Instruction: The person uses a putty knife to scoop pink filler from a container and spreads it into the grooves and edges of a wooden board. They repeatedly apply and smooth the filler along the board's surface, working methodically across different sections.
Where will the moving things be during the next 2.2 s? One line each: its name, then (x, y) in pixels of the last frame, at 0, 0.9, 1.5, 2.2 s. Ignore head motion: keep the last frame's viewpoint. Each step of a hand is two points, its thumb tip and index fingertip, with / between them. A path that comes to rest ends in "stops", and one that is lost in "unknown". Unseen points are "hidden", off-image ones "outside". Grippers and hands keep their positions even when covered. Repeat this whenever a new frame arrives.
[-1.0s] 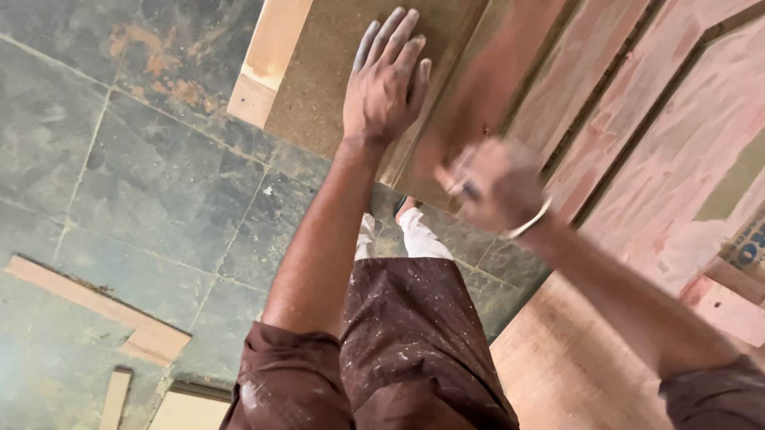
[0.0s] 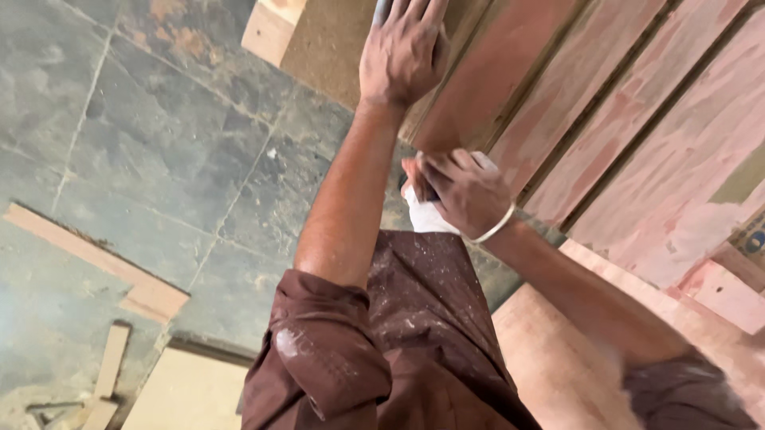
small putty knife: (415, 176) (502, 70) outside (509, 27)
left hand: (438, 31)/outside (435, 29)/outside (436, 36)/outside outside
right hand: (430, 194)/(427, 168) (498, 83)/(513, 86) outside (521, 50)/(531, 51)

